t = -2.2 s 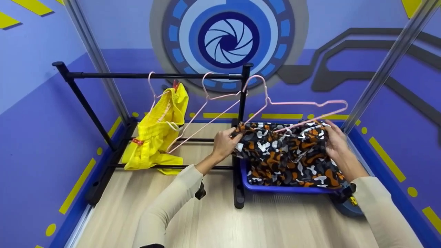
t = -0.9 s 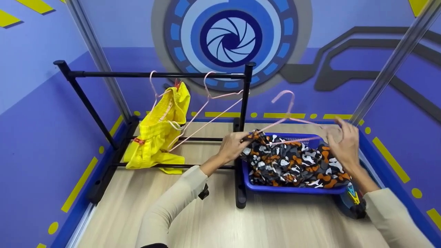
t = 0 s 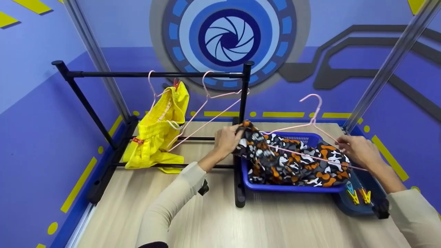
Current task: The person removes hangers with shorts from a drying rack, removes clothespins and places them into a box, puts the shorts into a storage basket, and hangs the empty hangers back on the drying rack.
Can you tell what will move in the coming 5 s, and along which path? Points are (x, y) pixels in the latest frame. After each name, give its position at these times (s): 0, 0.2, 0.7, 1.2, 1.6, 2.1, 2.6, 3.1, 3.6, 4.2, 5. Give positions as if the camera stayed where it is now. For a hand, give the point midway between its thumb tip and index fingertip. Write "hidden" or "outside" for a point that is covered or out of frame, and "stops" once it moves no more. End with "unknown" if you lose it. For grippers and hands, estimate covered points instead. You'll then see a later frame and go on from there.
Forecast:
pink wire hanger: (311, 140) (316, 141) (325, 143) (313, 142) (310, 142) (310, 143) (308, 145) (289, 138) (254, 123) (238, 121) (238, 118)
left hand: (246, 132) (243, 130) (265, 133) (268, 164) (255, 148) (197, 74) (182, 76) stops
right hand: (338, 147) (343, 152) (335, 154) (323, 154) (323, 150) (328, 153) (328, 158) (306, 151) (263, 137) (245, 138) (244, 137)

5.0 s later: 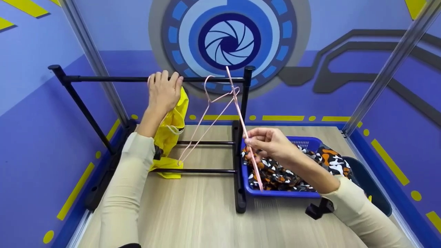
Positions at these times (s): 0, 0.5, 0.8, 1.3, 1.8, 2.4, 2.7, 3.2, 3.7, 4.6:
pink wire hanger: (243, 127) (228, 119) (224, 121) (210, 124) (210, 123) (207, 120) stops
left hand: (182, 82) (182, 82) (182, 82) (182, 82) (182, 82) (184, 80) (194, 95) (267, 162) (268, 165) (249, 155)
right hand: (246, 143) (229, 134) (225, 133) (214, 139) (211, 145) (260, 160) (290, 170) (290, 182) (290, 180) (298, 173)

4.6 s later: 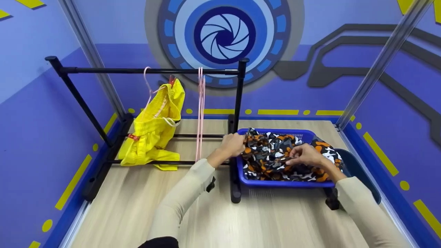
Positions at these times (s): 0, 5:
left hand: (244, 147) (265, 160)
right hand: (291, 164) (283, 144)

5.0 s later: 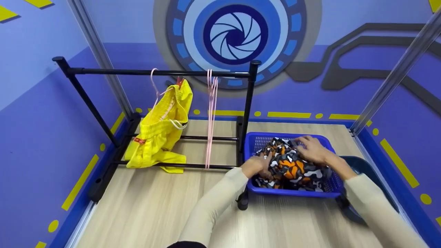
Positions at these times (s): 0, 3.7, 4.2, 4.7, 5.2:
camouflage shorts: (291, 165) (282, 165) (282, 166) (291, 168) (291, 168)
yellow shorts: (161, 129) (171, 135) (186, 136) (184, 135) (182, 133)
pink wire hanger: (158, 99) (170, 101) (190, 103) stops
red clothespin: (140, 141) (171, 143) (197, 142) (189, 144) (188, 143)
red clothespin: (180, 81) (176, 80) (190, 80) stops
left hand: (274, 166) (171, 118) (193, 112) (154, 74) (153, 76)
right hand: (294, 150) (306, 168) (289, 152) (227, 132) (188, 128)

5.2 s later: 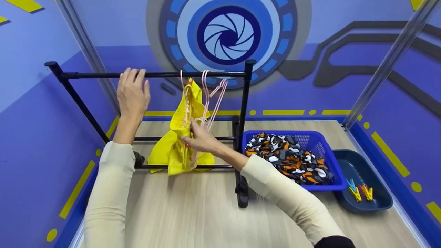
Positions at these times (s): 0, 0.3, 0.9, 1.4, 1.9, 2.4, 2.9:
yellow shorts: (181, 134) (182, 135) (181, 136) (184, 137) (199, 155) (222, 168) hidden
pink wire hanger: (186, 105) (186, 105) (190, 103) (192, 100) (201, 105) (208, 119) hidden
red clothespin: (187, 144) (188, 143) (193, 142) (200, 148) (219, 157) (257, 157) hidden
red clothespin: (189, 82) (191, 81) (187, 80) (182, 71) (180, 83) (168, 104) hidden
left hand: (149, 78) (150, 79) (151, 79) (149, 81) (161, 91) (175, 118) unknown
right hand: (187, 129) (185, 131) (190, 131) (196, 134) (209, 141) (237, 145) unknown

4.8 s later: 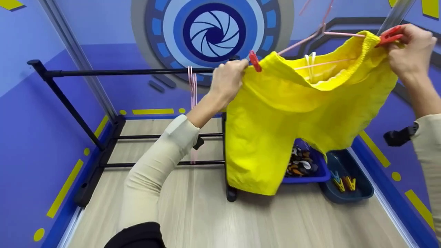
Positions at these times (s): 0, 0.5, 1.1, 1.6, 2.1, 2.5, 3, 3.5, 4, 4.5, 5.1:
yellow shorts: (300, 110) (276, 124) (267, 144) (267, 156) (269, 159) stops
pink wire hanger: (322, 47) (284, 70) (270, 103) (268, 126) (263, 134) (262, 135) (259, 135) (257, 133) (259, 138) stops
red clothespin: (391, 35) (343, 68) (319, 108) (310, 132) (306, 135) (303, 134) (302, 132) (302, 126) (320, 115) (348, 135) (348, 156)
red clothespin: (255, 61) (231, 76) (225, 103) (225, 125) (221, 138) (221, 140) (220, 144) (220, 143) (220, 147) stops
left hand: (246, 75) (223, 87) (216, 112) (215, 133) (219, 146) (218, 149) (219, 151) (217, 153) stops
right hand: (385, 42) (338, 76) (318, 118) (310, 141) (303, 142) (303, 133) (301, 130) (303, 124) (323, 112) (345, 135) unknown

